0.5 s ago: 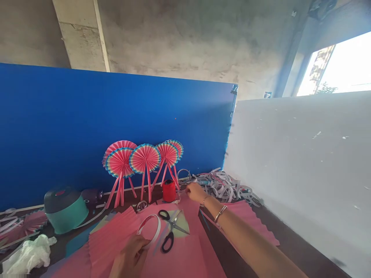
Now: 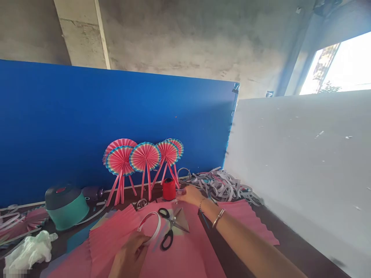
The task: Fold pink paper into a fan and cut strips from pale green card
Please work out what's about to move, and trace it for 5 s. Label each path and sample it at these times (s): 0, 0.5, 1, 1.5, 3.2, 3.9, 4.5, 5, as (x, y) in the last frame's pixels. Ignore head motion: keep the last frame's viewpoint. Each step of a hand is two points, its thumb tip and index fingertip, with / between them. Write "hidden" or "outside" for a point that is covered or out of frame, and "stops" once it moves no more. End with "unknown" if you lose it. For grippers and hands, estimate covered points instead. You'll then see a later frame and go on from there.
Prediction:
thin white tape roll: (150, 229) (149, 229) (151, 229) (151, 230) (136, 224) (139, 224) (142, 224) (146, 226)
left hand: (146, 242)/(150, 245) (146, 243)/(150, 246) (147, 244)/(152, 246) (147, 244)/(152, 246) (133, 237)/(137, 240) (137, 237)/(139, 243) (140, 238)/(144, 242) (145, 239)/(147, 246)
right hand: (179, 197)/(184, 198) (192, 177)/(193, 177) (190, 182)/(191, 181) (202, 171)/(203, 170) unknown

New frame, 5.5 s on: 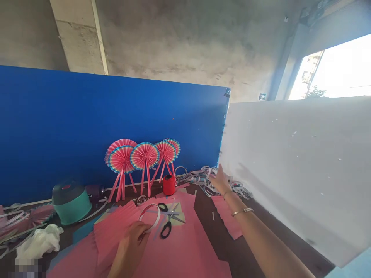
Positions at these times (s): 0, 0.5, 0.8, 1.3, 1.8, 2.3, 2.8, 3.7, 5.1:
thin white tape roll: (150, 219) (148, 217) (148, 216) (154, 218) (160, 226) (157, 224) (157, 223) (156, 226) (144, 211)
black-handled scissors: (170, 215) (166, 217) (166, 217) (174, 213) (174, 211) (189, 199) (193, 198) stops
thin pale lavender strip: (159, 227) (159, 227) (159, 227) (159, 227) (159, 227) (159, 227) (175, 200) (172, 205) hidden
flat pink paper sheet: (172, 253) (172, 253) (172, 253) (172, 253) (172, 253) (172, 253) (172, 253) (172, 253) (169, 243)
left hand: (147, 231)/(152, 233) (150, 230)/(153, 232) (153, 231)/(154, 230) (155, 234)/(159, 232) (156, 244)/(162, 249) (154, 242)/(159, 243) (154, 242)/(159, 244) (154, 243)/(158, 248) (143, 228)/(147, 222)
right hand: (208, 177)/(207, 171) (172, 218)/(170, 223) (169, 229)/(166, 227) (178, 225)/(176, 224) (178, 224)/(177, 220) (197, 203)/(191, 199) (184, 208)/(176, 205) (178, 200)/(175, 204) (186, 227)/(178, 225)

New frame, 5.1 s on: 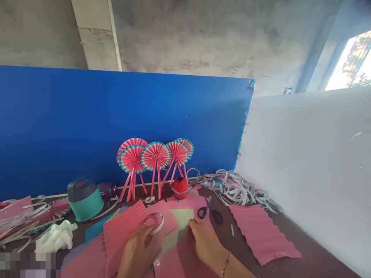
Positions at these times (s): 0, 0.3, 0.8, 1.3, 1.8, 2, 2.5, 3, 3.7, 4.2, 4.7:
thin white tape roll: (153, 223) (157, 218) (159, 225) (169, 233) stops
pale lavender paper piece: hidden hidden hidden hidden hidden hidden (127, 209) (128, 208) (135, 178) (172, 207) (180, 214)
pleated pink paper sheet: (123, 229) (123, 229) (123, 229) (123, 229) (132, 223) (136, 223) (134, 231) stops
flat pink paper sheet: (180, 259) (177, 265) (178, 267) (176, 256) (179, 262) (180, 264) (180, 264) (180, 264) (181, 268) outside outside
left hand: (152, 235)/(157, 228) (154, 240)/(159, 223) (151, 237)/(161, 222) (131, 225)/(138, 222) (128, 233)/(125, 217) (128, 236)/(130, 222) (122, 211)/(126, 206) (125, 210)/(124, 211) (127, 175)/(124, 173) (168, 204)/(164, 192) (184, 217)/(184, 218)
right hand: (200, 240)/(190, 236) (200, 243)/(190, 240) (194, 236)/(189, 237) (192, 232)/(186, 239) (192, 236)/(185, 240) (194, 237)/(186, 240) (197, 236)/(186, 238) (194, 234)/(186, 238) (188, 229)/(183, 232) (190, 226)/(183, 209) (182, 229)/(183, 235)

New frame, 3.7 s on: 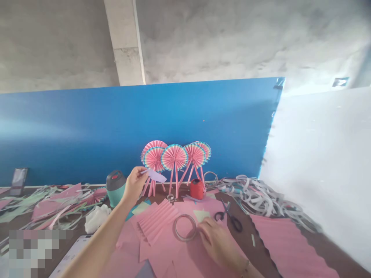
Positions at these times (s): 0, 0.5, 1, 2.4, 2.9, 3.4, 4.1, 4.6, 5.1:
black-handled scissors: (227, 215) (227, 215) (227, 215) (224, 215) (228, 217) (213, 215) (203, 230) stops
pale lavender paper piece: (156, 176) (188, 206) (196, 214) (187, 226) (181, 209) (179, 210) (177, 208) (177, 208) (181, 213)
left hand: (149, 173)/(147, 171) (185, 202)/(180, 191) (200, 216)/(200, 218) (191, 232)/(186, 235) (184, 211)/(184, 215) (181, 209)/(183, 214) (178, 208)/(177, 213) stops
right hand: (204, 230)/(199, 232) (206, 227)/(199, 210) (198, 229)/(199, 235) (223, 217)/(229, 213) (233, 226)/(232, 218) (212, 219)/(208, 209) (199, 238)/(197, 230) (200, 242)/(196, 233) (200, 243)/(195, 233)

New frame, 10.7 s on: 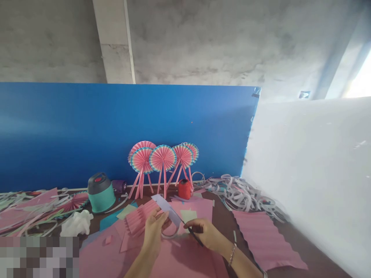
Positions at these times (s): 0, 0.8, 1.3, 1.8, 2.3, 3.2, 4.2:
pale lavender paper piece: (167, 209) (172, 212) (171, 212) (173, 213) (172, 214) (175, 218) (175, 219)
left hand: (170, 211)/(167, 207) (174, 213)/(172, 209) (168, 209)/(169, 212) (172, 211)/(172, 216) (171, 211)/(172, 215) (174, 211)/(174, 219) (170, 210)/(171, 216)

